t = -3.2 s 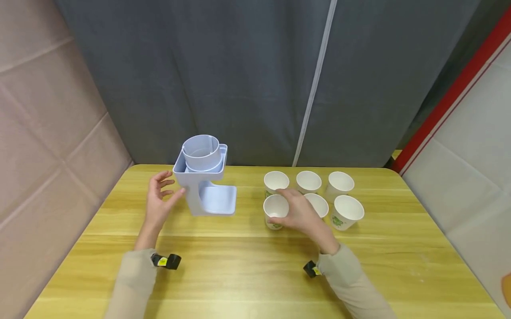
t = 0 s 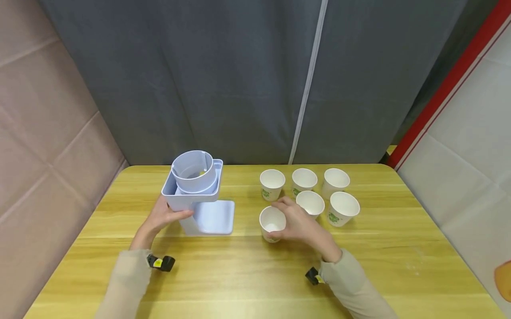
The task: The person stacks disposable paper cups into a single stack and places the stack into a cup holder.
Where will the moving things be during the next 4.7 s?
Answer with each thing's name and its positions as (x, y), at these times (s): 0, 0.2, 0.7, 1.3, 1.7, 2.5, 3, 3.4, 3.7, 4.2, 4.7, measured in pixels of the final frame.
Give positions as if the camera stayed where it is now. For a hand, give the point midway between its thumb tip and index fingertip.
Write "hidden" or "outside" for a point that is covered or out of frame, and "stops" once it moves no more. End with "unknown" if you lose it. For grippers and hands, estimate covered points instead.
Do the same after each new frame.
left hand: (186, 199) (187, 199) (187, 200) (179, 203) (178, 219) (185, 234) (206, 230) (232, 223) (249, 217) (265, 217) (270, 220)
right hand: (269, 222) (269, 221) (270, 220) (269, 220) (270, 220) (286, 208) (319, 201) (337, 201) (349, 201) (347, 207) (344, 206)

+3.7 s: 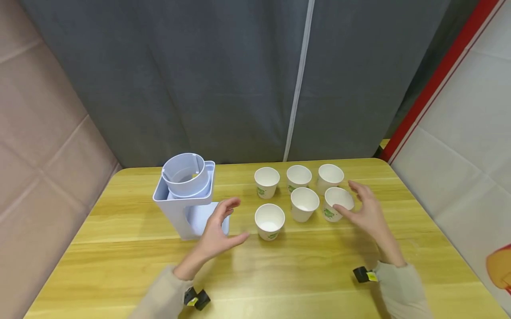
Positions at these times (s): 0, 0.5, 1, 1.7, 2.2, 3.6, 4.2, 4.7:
white paper cup: (338, 204) (338, 204) (338, 203) (337, 203) (337, 203) (332, 189) (293, 189) (275, 201)
left hand: (243, 217) (260, 217) (265, 220) (269, 219) stops
right hand: (343, 197) (342, 203) (339, 202) (338, 201) (338, 201) (333, 188) (294, 187) (274, 201)

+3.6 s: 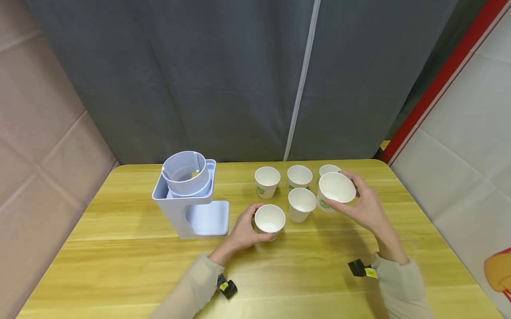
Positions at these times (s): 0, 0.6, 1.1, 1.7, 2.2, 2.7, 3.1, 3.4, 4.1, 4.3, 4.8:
white paper cup: (335, 191) (298, 190) (278, 202) (269, 216) (269, 219) stops
right hand: (335, 189) (296, 188) (275, 201) (266, 216) (266, 220) (267, 221) (273, 216) (283, 208) (308, 199) (308, 200) (304, 202)

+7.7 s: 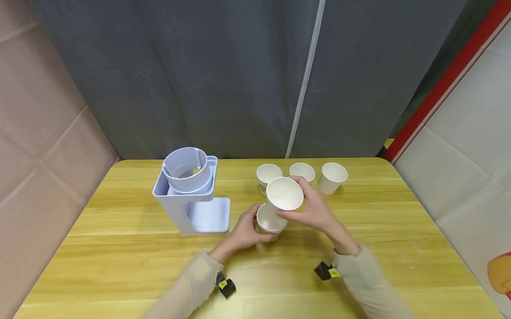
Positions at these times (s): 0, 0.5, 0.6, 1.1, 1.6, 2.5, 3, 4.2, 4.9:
white paper cup: (284, 197) (275, 203) (275, 203) (273, 210) (272, 215) stops
right hand: (281, 198) (274, 203) (274, 204) (272, 212) (270, 218) (271, 216) (276, 212) (337, 193) (343, 178)

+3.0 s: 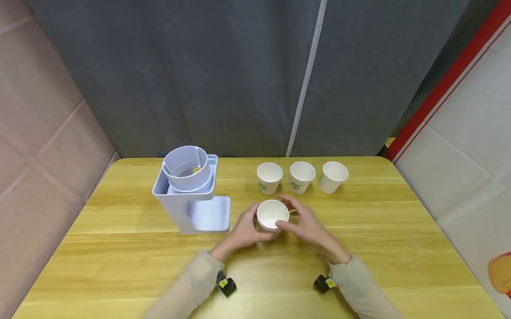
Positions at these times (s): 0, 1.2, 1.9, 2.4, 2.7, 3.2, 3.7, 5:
right hand: (277, 211) (338, 192) (343, 177) (339, 171) (338, 171) (336, 170) (336, 171) (331, 177)

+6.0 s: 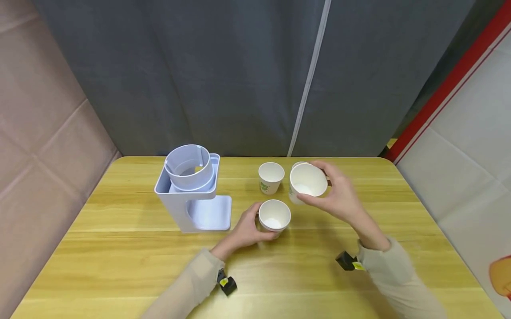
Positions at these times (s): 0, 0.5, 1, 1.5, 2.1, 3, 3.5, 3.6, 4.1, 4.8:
white paper cup: hidden (290, 191) (279, 201) (276, 210) (275, 214) stops

